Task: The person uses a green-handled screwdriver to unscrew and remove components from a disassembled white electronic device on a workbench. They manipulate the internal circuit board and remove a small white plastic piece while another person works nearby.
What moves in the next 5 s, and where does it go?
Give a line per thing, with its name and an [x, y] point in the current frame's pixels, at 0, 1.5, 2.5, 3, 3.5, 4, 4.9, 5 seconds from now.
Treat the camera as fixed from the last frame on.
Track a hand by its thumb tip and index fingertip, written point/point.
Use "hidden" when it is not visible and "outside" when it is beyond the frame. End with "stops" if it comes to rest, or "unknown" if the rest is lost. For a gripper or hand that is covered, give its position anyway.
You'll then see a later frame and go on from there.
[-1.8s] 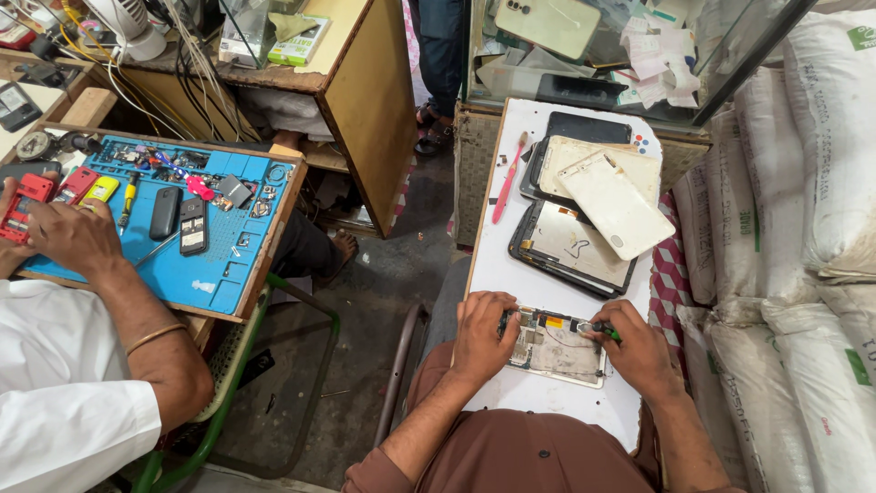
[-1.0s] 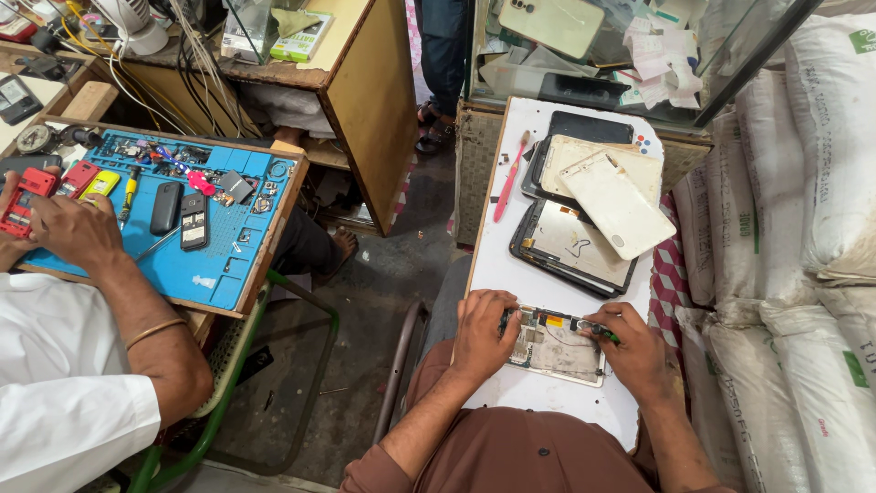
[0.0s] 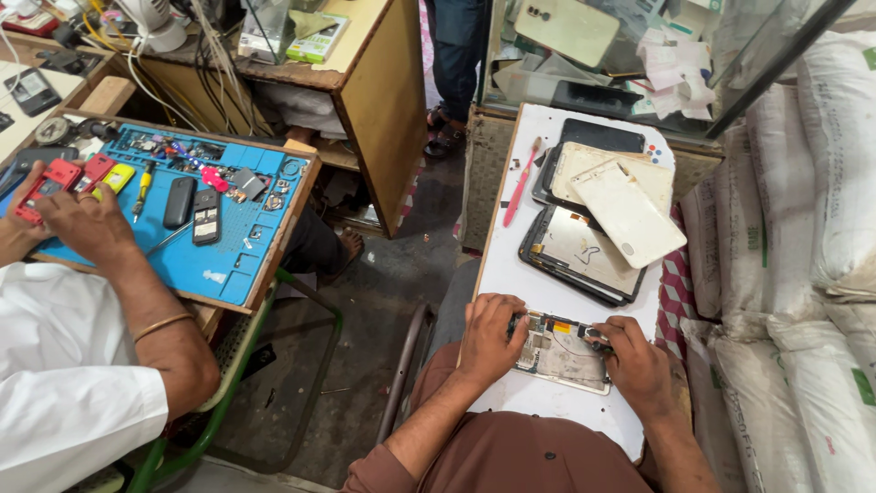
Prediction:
green-handled screwdriver: [602, 341] [599, 339] [669, 365] [639, 367] [625, 374] [606, 361] [625, 373] [628, 373]
disassembled white tablet with exposed circuit board: [560, 351] [560, 352] [544, 337] [551, 334] [551, 335] stops
right hand: [603, 349]/[597, 326] [605, 349]/[594, 330] [689, 356]/[671, 349] [622, 357]/[626, 349] [606, 362]/[616, 351] [592, 369]/[587, 346] [613, 365]/[618, 344] [614, 364]/[619, 344]

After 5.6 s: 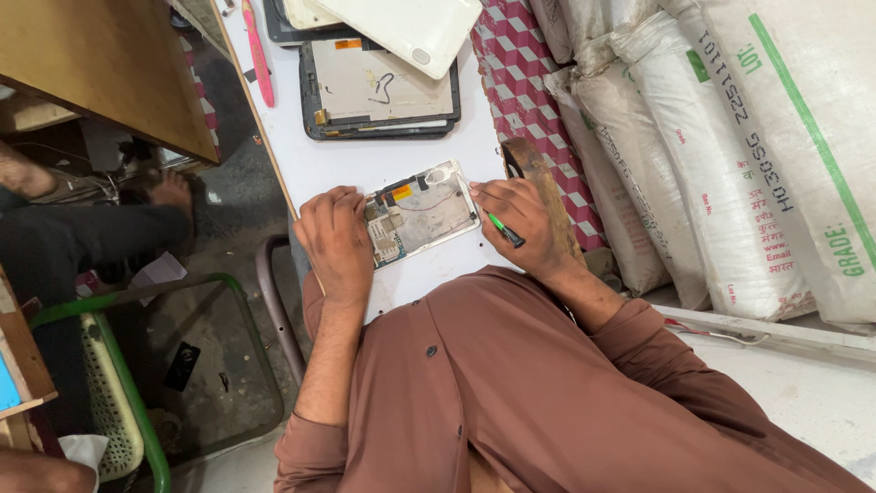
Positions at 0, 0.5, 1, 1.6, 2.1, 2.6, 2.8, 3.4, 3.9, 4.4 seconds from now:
green-handled screwdriver: [497, 223] [496, 222] [495, 226] [508, 208] [475, 182] [477, 174] [483, 177] [429, 179] [507, 199] [500, 214]
small white plastic piece: [439, 175] [439, 175] [439, 175] [439, 175] [448, 186] [443, 184] [439, 177] [396, 168] [397, 176] [397, 176]
left hand: [361, 205]/[358, 196] [361, 206]/[362, 185] [366, 208]/[375, 194] [365, 211]/[375, 193] [367, 211]/[376, 197] [369, 212]/[375, 196] [369, 211]/[375, 197] [368, 211]/[373, 197] [365, 209]/[362, 192] [398, 273]/[354, 200]
right hand: [484, 213]/[474, 194] [479, 210]/[471, 194] [479, 212]/[469, 196] [488, 201]/[479, 180] [456, 196]/[453, 176] [447, 185]/[453, 171] [452, 183]/[460, 174] [415, 177]/[411, 169] [491, 197]/[478, 183] [467, 247]/[472, 214]

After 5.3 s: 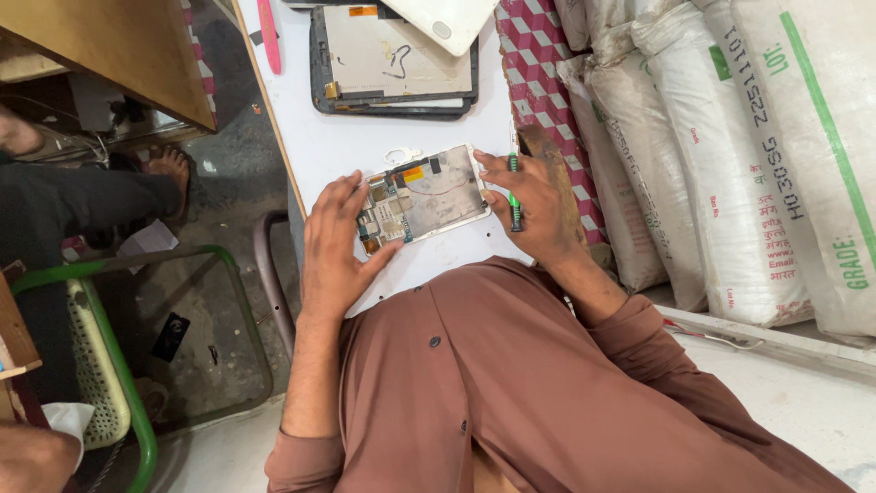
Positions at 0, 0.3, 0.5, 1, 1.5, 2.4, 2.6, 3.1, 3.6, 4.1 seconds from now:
green-handled screwdriver: [513, 196] [511, 197] [511, 198] [509, 197] [510, 196] [532, 211] [526, 210] [515, 207] [494, 230] [487, 228]
disassembled white tablet with exposed circuit board: [422, 200] [423, 202] [423, 202] [423, 202] [424, 202] [415, 195] [416, 194] [413, 186] stops
small white plastic piece: [402, 155] [402, 155] [405, 156] [408, 154] [398, 136] [391, 134] stops
left hand: [398, 242]/[364, 183] [384, 171]/[379, 150] [388, 165]/[384, 147] [392, 163]/[390, 154] [386, 148]/[382, 138] [391, 265]/[309, 186] [388, 253]/[311, 177] [389, 246]/[322, 169] stops
right hand: [482, 192]/[483, 176] [481, 192]/[481, 178] [482, 192]/[482, 178] [481, 192]/[479, 178] [481, 192]/[478, 177] [499, 219]/[507, 203] [489, 217]/[505, 203] [480, 209]/[489, 189] [503, 238]/[462, 199] [463, 221]/[451, 223]

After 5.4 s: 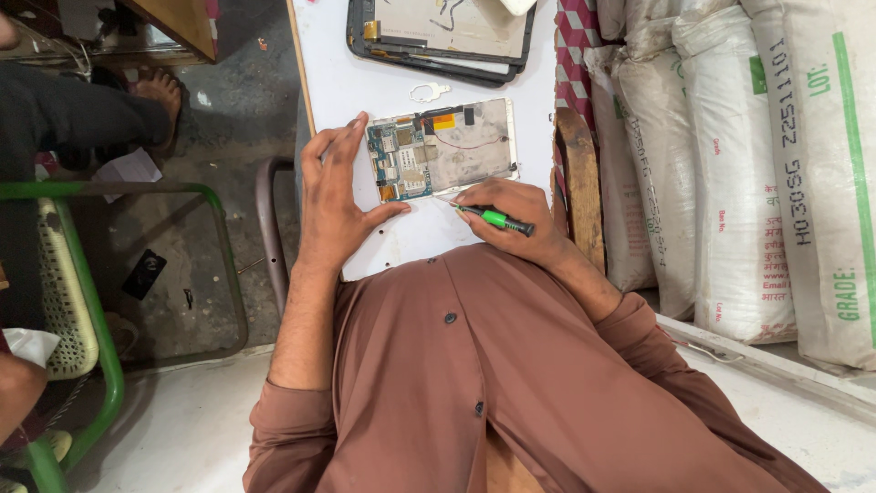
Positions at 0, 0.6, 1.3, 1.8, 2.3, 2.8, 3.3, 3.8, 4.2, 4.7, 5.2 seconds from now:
left hand: [408, 218]/[363, 121] [407, 216]/[362, 122] [410, 221]/[362, 123] [368, 204]/[357, 124] [355, 180]/[337, 121] [358, 184]/[344, 128] [363, 183]/[348, 132] stops

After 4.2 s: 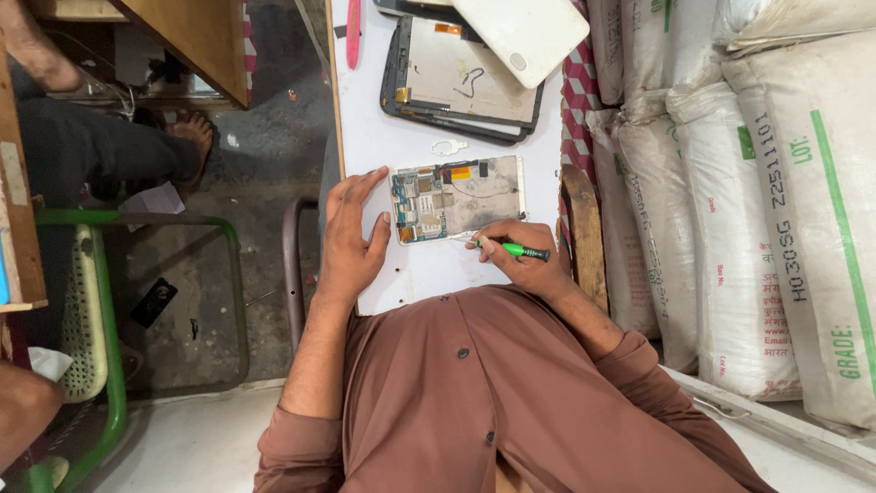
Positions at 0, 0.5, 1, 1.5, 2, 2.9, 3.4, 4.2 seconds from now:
green-handled screwdriver: [512, 249] [512, 251] [513, 251] [511, 244] [488, 207] [524, 159] [461, 149] [444, 151]
left hand: [385, 217]/[381, 174] [386, 220]/[382, 178] [387, 221]/[382, 174] [387, 218]/[380, 171] [427, 265]/[391, 163] [421, 244]/[388, 157] stops
right hand: [485, 244]/[479, 242] [489, 247]/[484, 244] [490, 244]/[481, 244] [487, 242]/[478, 233] [461, 215]/[456, 198] [498, 167]/[550, 117] [443, 160]/[472, 111] [429, 165]/[451, 119]

